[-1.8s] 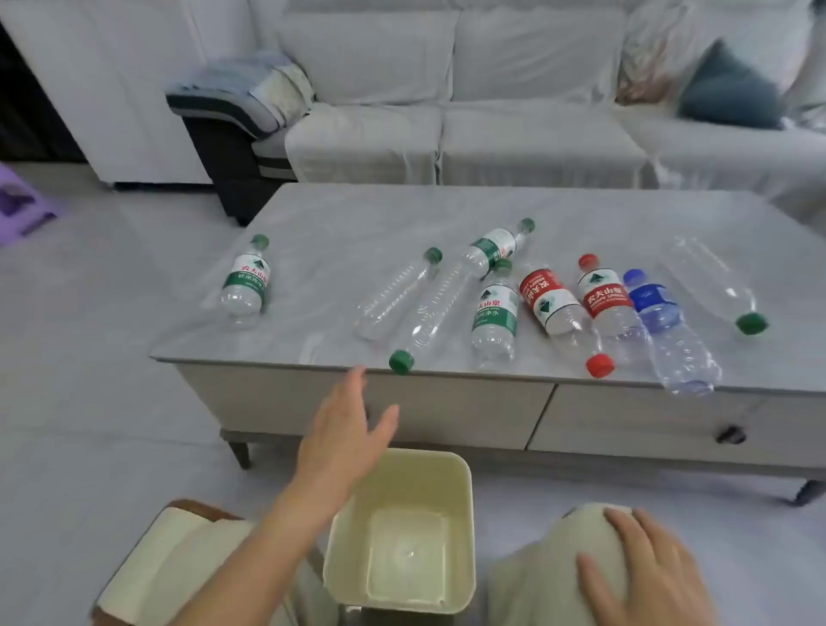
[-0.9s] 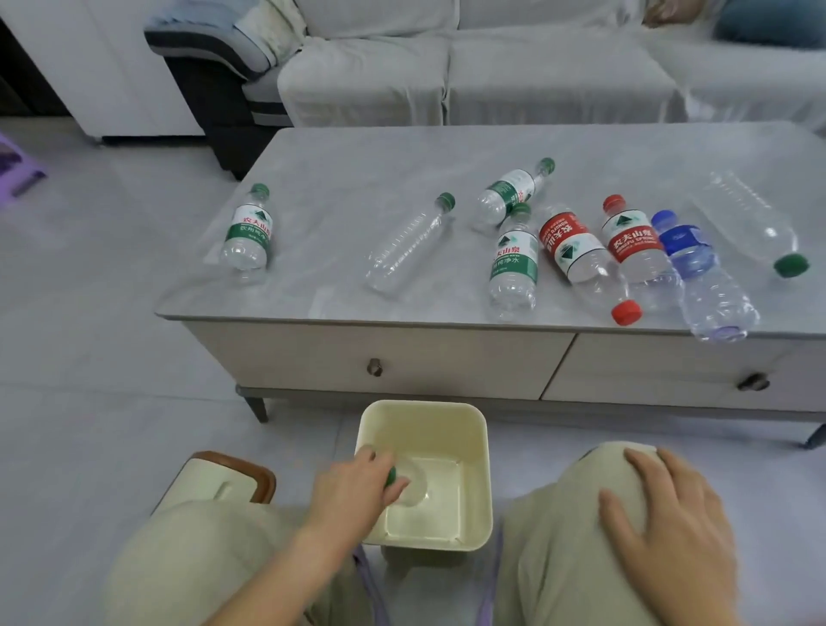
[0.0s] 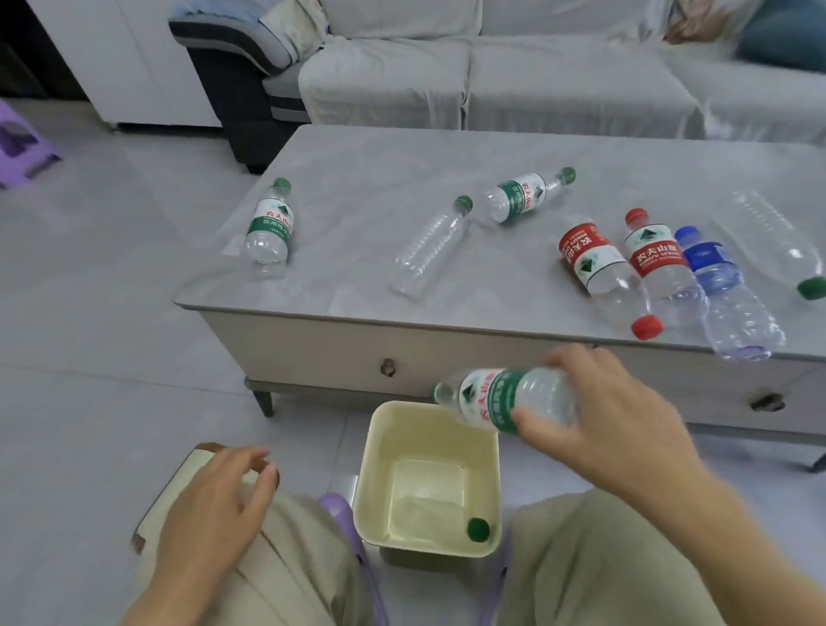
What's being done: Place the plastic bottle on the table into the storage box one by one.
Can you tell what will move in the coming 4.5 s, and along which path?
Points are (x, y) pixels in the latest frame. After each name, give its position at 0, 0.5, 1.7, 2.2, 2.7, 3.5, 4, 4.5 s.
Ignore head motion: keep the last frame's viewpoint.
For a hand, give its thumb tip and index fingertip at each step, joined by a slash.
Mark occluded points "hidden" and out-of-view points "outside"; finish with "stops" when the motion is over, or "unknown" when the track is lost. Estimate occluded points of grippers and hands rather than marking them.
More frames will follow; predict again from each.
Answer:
green-label bottle with green cap: (503, 398) (450, 483) stops
red-label bottle with red cap: (661, 263) (661, 263) (661, 263) (661, 263) (669, 260) (411, 438) stops
blue-label bottle with blue cap: (725, 293) (725, 293) (725, 293) (725, 293) (725, 293) (725, 293) (725, 293) (529, 372)
left hand: (272, 468)/(278, 461) (293, 470)/(297, 471) (435, 504)/(389, 454) (278, 394)/(256, 371) (328, 412)/(310, 383) (428, 490)/(362, 424) (420, 450)/(376, 405) (364, 425)/(339, 401)
right hand: (515, 413)/(543, 361) (611, 313)/(656, 285) (561, 458)/(562, 433) (643, 308)/(697, 276) (665, 304)/(710, 278) (665, 425)/(671, 373) (738, 339)/(816, 305) (555, 384)/(562, 326)

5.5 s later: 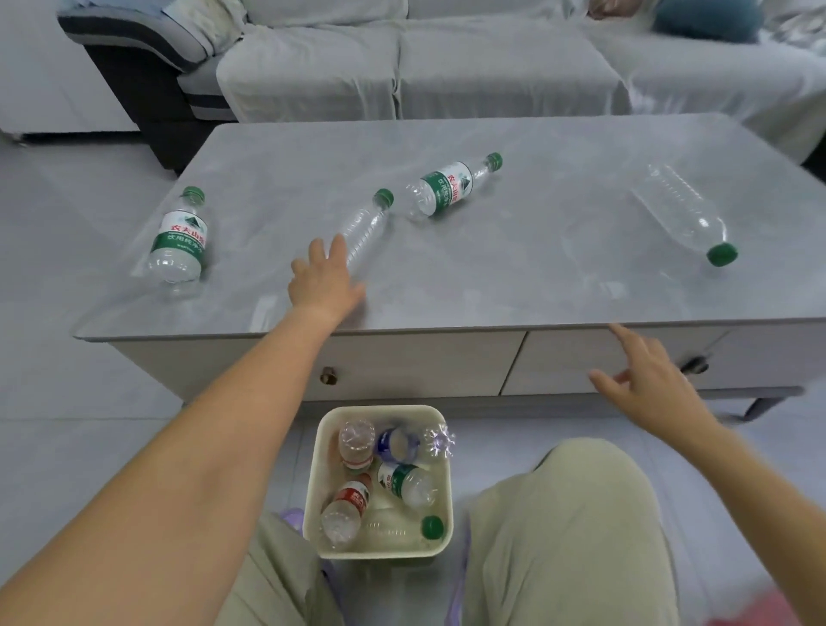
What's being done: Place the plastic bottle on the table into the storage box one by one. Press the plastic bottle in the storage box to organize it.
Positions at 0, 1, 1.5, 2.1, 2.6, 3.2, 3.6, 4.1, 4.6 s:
clear unlabeled bottle with green cap: (360, 234) hidden hidden hidden (353, 473) (369, 454) (338, 435) (353, 455) (338, 450)
clear unlabeled bottle with green cap: (683, 212) hidden hidden hidden (433, 489) (388, 517) (376, 471) (381, 470) (382, 458)
cream plastic storage box: (379, 481) (379, 481) (379, 481) (379, 481) (379, 481) (379, 481) (379, 481) (379, 481) (388, 467)

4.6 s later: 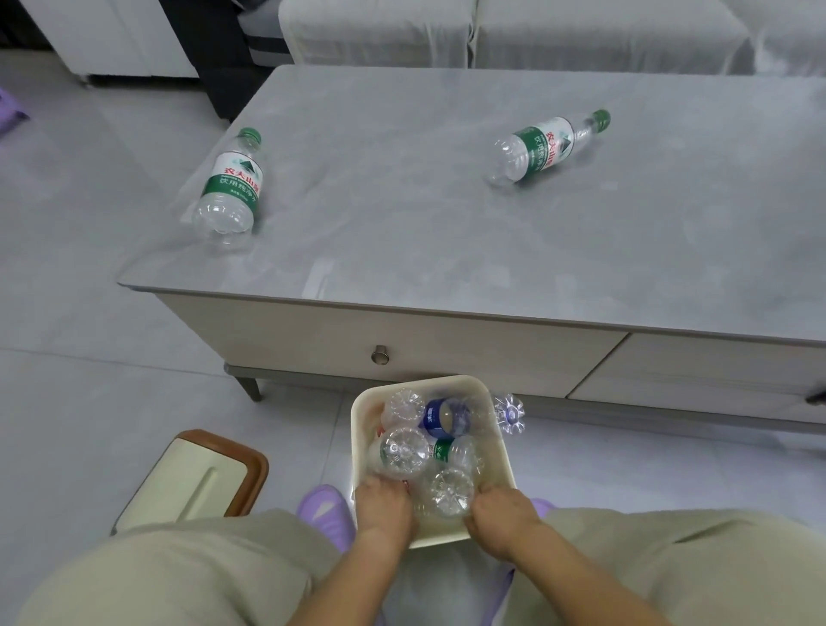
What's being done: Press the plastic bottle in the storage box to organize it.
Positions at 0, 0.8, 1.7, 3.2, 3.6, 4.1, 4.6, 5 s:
green-label bottle with green cap: (234, 185) (234, 185) (296, 209) (401, 367) (425, 463) (417, 450) (424, 460) (428, 466)
green-label bottle with green cap: (546, 145) (546, 145) (546, 145) (541, 416) (478, 464) (479, 465) (477, 464) (497, 402)
left hand: (395, 503)/(387, 494) (409, 493)/(380, 473) (293, 245)/(265, 217) (362, 388)/(363, 330) (447, 470)/(460, 408) (439, 459)/(434, 399) (464, 503)/(438, 433) (413, 459)/(379, 404)
right hand: (474, 506)/(480, 497) (474, 443)/(500, 462) (521, 207)/(533, 171) (515, 468)/(584, 356) (463, 491)/(467, 398) (466, 478)/(471, 414) (465, 494)/(472, 436) (494, 428)/(525, 364)

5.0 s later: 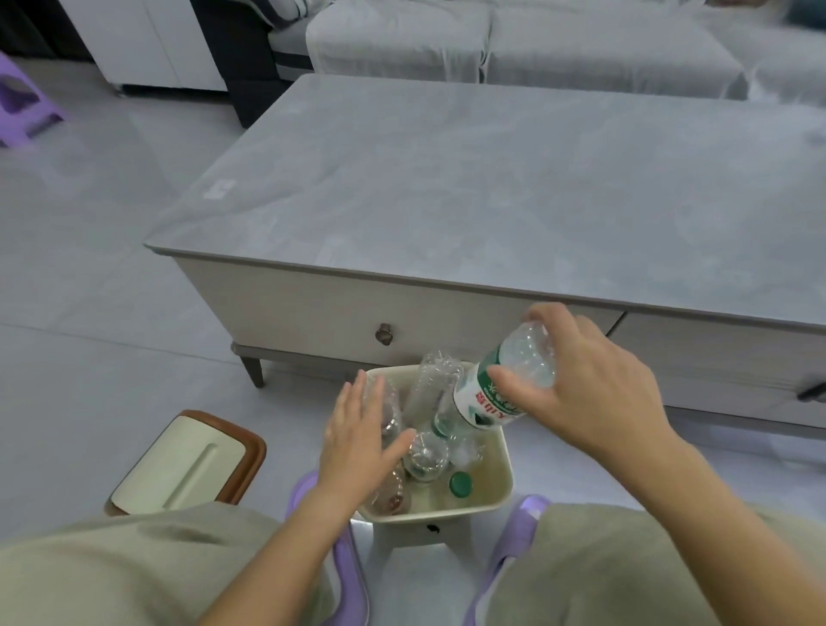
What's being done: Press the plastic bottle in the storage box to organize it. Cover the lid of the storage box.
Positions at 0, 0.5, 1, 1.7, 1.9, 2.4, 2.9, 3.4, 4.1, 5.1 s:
green-label bottle with green cap: (496, 383) (469, 415) (457, 466) (458, 459) (458, 458) (458, 458) (458, 458) (458, 458) (458, 458) hidden
cream lid with brown rim: (186, 466) (186, 466) (186, 466) (186, 466) (186, 466) (186, 466) (186, 466) (179, 465) (83, 468) (209, 465)
left hand: (412, 426)/(381, 374) (421, 458)/(383, 411) (399, 444)/(370, 408) (433, 394)/(416, 359) (447, 430)/(416, 384) (395, 403)/(378, 371) (242, 490)/(219, 505) (179, 483)/(134, 457) (97, 495)/(44, 467) (206, 503)/(185, 431)
right hand: (490, 370)/(522, 316) (451, 403)/(476, 356) (430, 482)/(443, 424) (449, 401)/(451, 367) (440, 391)/(451, 355) (434, 403)/(447, 374) (429, 399)/(437, 368) (362, 388)/(359, 359) (299, 407)/(301, 372) (251, 443)/(264, 376)

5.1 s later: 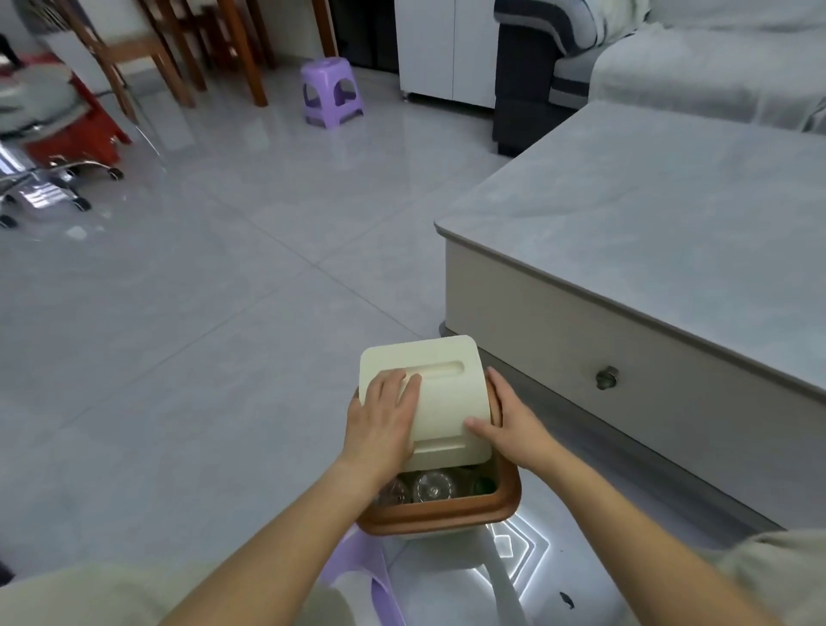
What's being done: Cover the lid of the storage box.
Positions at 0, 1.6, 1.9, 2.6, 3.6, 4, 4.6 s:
cream plastic storage box: (436, 497) hidden hidden hidden (450, 528) (425, 455) (397, 376)
cream lid with brown rim: (431, 419) hidden (419, 423) (419, 429) (418, 437) (365, 399) (377, 276)

